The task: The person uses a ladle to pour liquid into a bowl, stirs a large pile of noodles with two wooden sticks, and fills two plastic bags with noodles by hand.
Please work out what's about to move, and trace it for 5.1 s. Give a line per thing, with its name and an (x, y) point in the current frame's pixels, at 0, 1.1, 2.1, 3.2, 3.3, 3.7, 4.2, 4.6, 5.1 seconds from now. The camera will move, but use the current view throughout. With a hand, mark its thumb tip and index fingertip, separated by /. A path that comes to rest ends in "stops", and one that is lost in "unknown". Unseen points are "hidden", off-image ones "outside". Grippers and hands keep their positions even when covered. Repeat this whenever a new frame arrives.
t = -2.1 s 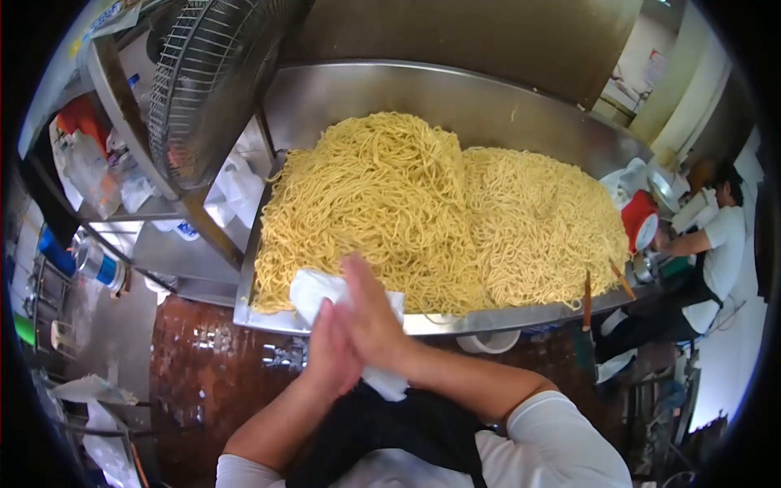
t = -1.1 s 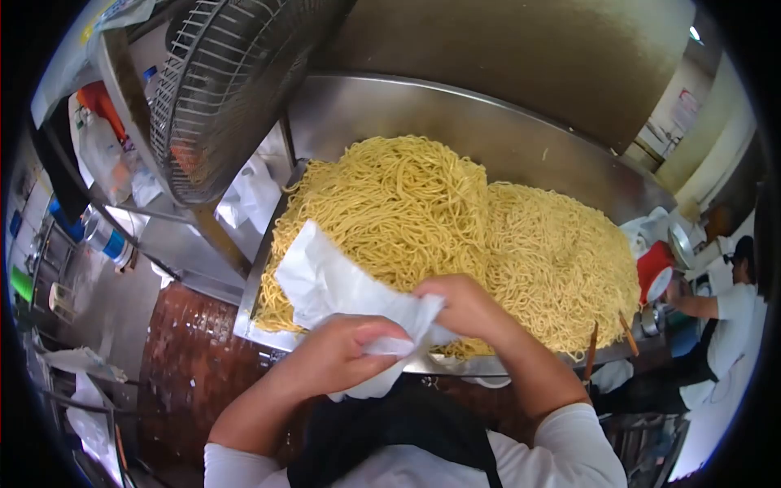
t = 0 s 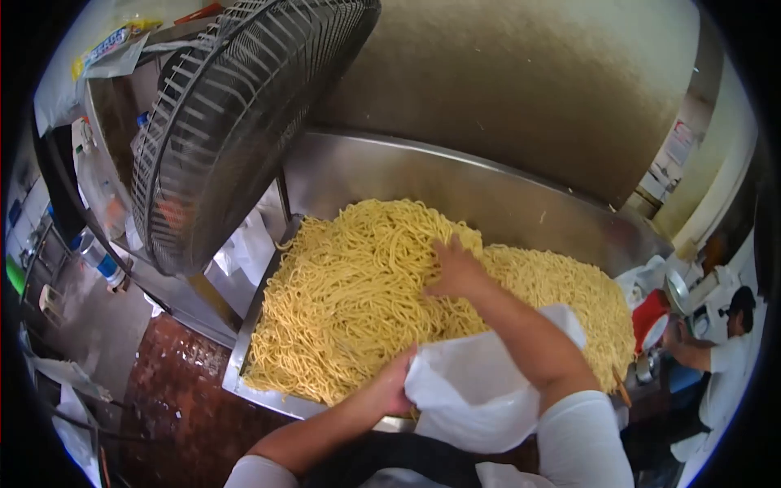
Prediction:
white plastic bag: (478, 388) (464, 370) (414, 414) (373, 416) (383, 412) (397, 412) (371, 424) (374, 419) (390, 423)
bunch of yellow noodles: (421, 262) (411, 183) (403, 350) (373, 382) (386, 380) (383, 375) (372, 375) (366, 379) (381, 355)
left hand: (420, 343)/(447, 352) (371, 341)/(396, 341) (337, 380)/(355, 374) (293, 365)/(300, 360) (291, 372)/(298, 369) (301, 402)/(315, 407) (294, 349)/(310, 332) (281, 371)/(293, 359) (292, 367)/(315, 356)
right hand: (434, 286)/(443, 240) (418, 83)/(416, 88) (397, 321)/(383, 299) (394, 391)/(382, 381) (398, 357)/(386, 344) (383, 241)/(384, 224) (385, 415)/(372, 403) (392, 328)/(372, 300) (395, 318)/(395, 299)

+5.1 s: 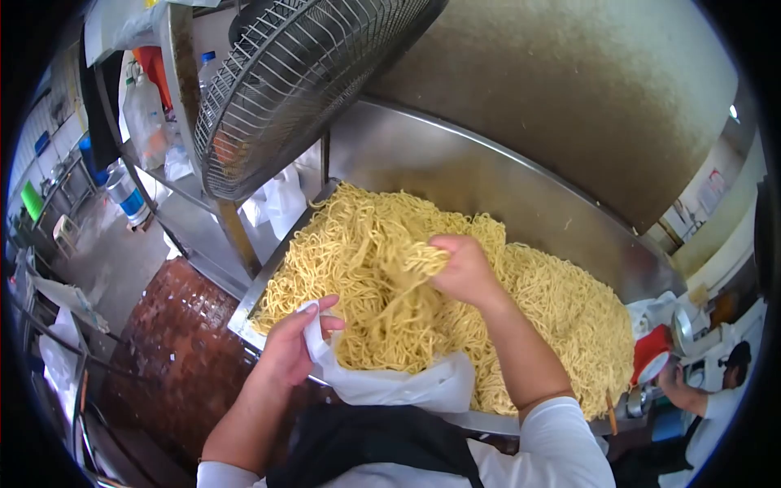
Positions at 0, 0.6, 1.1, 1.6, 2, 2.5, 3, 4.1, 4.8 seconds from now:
white plastic bag: (390, 381) (371, 351) (361, 352) (438, 364) (386, 382) (395, 368) (370, 371) (375, 375) (348, 365)
bunch of yellow noodles: (397, 311) (390, 338) (387, 330) (421, 304) (406, 320) (374, 344) (368, 348) (382, 307) (361, 337)
left hand: (309, 305)/(332, 301) (397, 254)/(396, 226) (368, 267)/(354, 238) (430, 323)/(448, 267) (364, 355)/(361, 325) (344, 272)/(356, 268) (413, 312)/(404, 258) (347, 340)/(353, 299) (383, 298)/(367, 246)
right hand: (418, 276)/(421, 259) (335, 367)/(329, 363) (356, 365)/(335, 359) (416, 218)/(404, 219) (497, 160)/(502, 156) (405, 327)/(391, 322) (333, 360)/(320, 354) (407, 251)/(400, 248) (314, 328)/(306, 311)

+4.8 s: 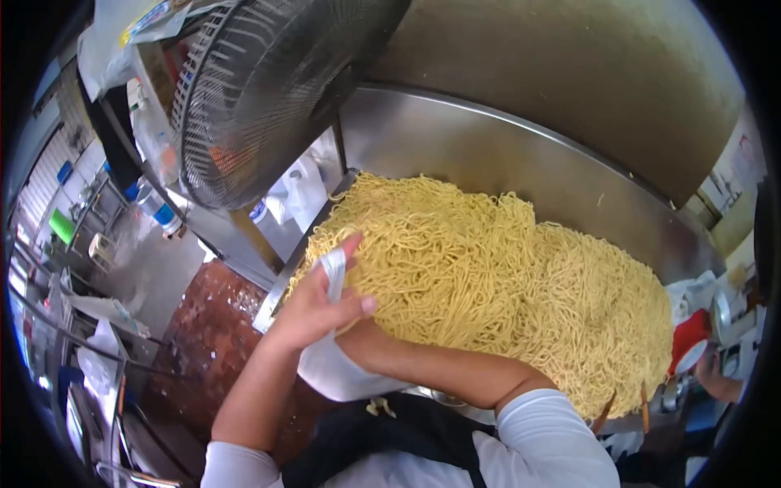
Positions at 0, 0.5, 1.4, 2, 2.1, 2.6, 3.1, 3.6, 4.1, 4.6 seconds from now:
white plastic bag: (339, 368) (344, 340) (343, 375) (310, 354) (316, 357) (329, 326) (362, 357) (337, 365) (327, 366) (296, 347)
bunch of yellow noodles: (366, 335) (396, 311) (352, 329) (365, 337) (367, 338) (375, 342) (375, 311) (347, 308) (327, 331) (333, 338)
left hand: (374, 300)/(360, 244) (385, 288)/(382, 270) (286, 356)/(297, 321) (295, 242)/(335, 199) (320, 258)/(354, 205) (400, 352)/(405, 314) (342, 306)/(350, 272) (280, 342)/(295, 308) (283, 347)/(289, 310) (299, 257)/(315, 208)
right hand: (317, 329)/(311, 311) (422, 265)/(408, 234) (437, 259)/(417, 213) (303, 321)/(294, 299) (294, 338)/(285, 317) (311, 384)/(303, 368) (400, 294)/(391, 260) (460, 216)/(448, 203) (359, 305)/(342, 282) (279, 309)/(263, 272)

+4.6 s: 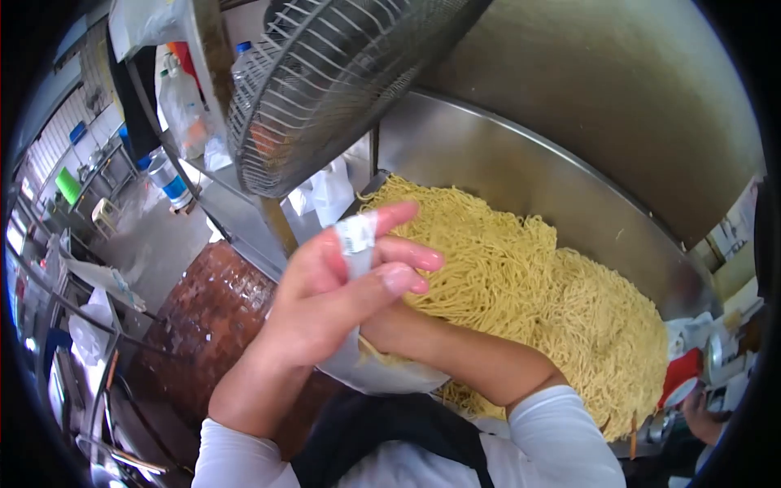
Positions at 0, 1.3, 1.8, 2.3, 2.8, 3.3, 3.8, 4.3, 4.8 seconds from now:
white plastic bag: (372, 364) (384, 363) (355, 369) (350, 367) (349, 369) (357, 364) (367, 351) (368, 362) (348, 370)
bunch of yellow noodles: (381, 348) (413, 305) (370, 341) (365, 340) (362, 341) (375, 346) (412, 330) (382, 343) (358, 354)
left hand: (396, 272)/(398, 217) (347, 328)/(370, 304) (302, 338)/(311, 322) (293, 344)/(307, 330) (286, 323)/(302, 300) (301, 354)/(320, 314) (432, 318)/(423, 267) (364, 338)/(372, 310) (313, 337)/(320, 308)
right hand: (325, 313)/(309, 273) (531, 185)/(529, 176) (532, 232)/(529, 217) (446, 287)/(437, 277) (472, 344)/(452, 323) (495, 303)/(498, 299) (365, 262)/(379, 264) (466, 324)/(462, 305) (456, 334)/(450, 286)

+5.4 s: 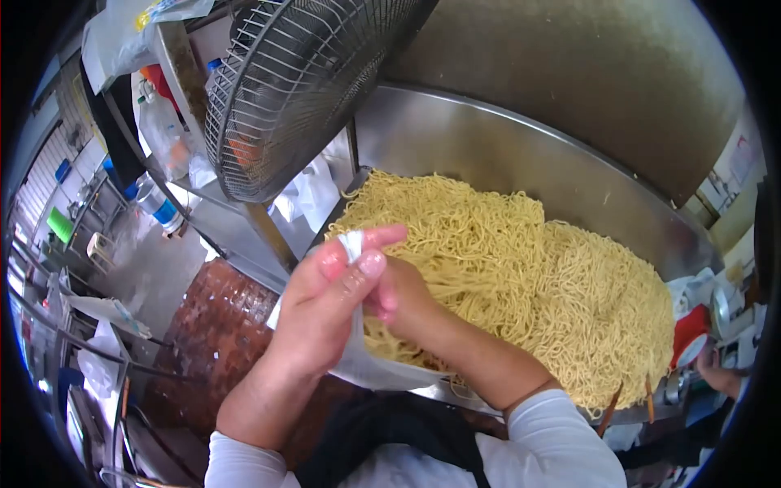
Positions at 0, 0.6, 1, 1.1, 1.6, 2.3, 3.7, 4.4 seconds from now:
white plastic bag: (366, 356) (370, 357) (368, 332) (376, 333) (381, 343) (364, 347) (335, 357) (330, 346)
bunch of yellow noodles: (390, 335) (377, 341) (393, 349) (400, 346) (395, 328) (376, 333) (340, 343) (348, 346)
left hand: (369, 248)/(393, 239) (315, 249)/(322, 225) (427, 340)/(427, 307) (434, 341)/(431, 301) (382, 310)/(389, 286) (354, 320)/(353, 299) (274, 330)/(271, 303) (282, 243)/(309, 238)
right hand: (338, 298)/(337, 282) (358, 323)/(350, 313) (458, 323)/(448, 315) (452, 316)/(447, 309) (443, 285)/(447, 278) (431, 289)/(438, 287) (424, 346)/(425, 331) (284, 295)/(277, 279)

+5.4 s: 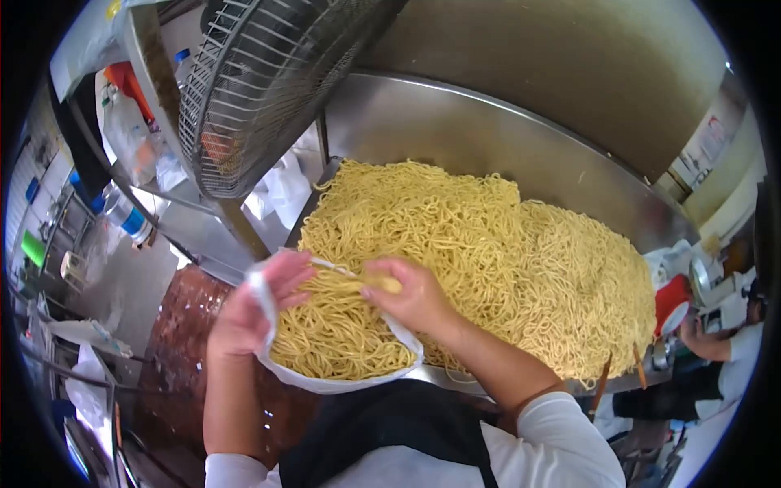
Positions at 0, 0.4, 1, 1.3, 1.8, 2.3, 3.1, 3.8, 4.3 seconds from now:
white plastic bag: (339, 335) (338, 347) (327, 341) (323, 334) (320, 337) (324, 354) (316, 345) (293, 347) (279, 337)
bunch of yellow noodles: (339, 327) (356, 340) (339, 338) (331, 333) (325, 333) (327, 350) (316, 346) (295, 344) (290, 326)
left hand: (261, 342)/(288, 247) (359, 284)/(351, 266) (297, 332)/(294, 318) (274, 318)/(274, 307) (282, 309)/(277, 288) (283, 321)/(289, 265) (271, 294)/(281, 274) (197, 305)/(225, 293) (328, 348)/(335, 333)
right hand: (366, 290)/(370, 269) (304, 261)/(309, 229) (418, 263)/(430, 279) (434, 246)/(445, 243) (374, 322)/(385, 318) (259, 292)/(260, 283) (343, 329)/(341, 315) (381, 369)/(390, 360) (279, 352)/(301, 341)

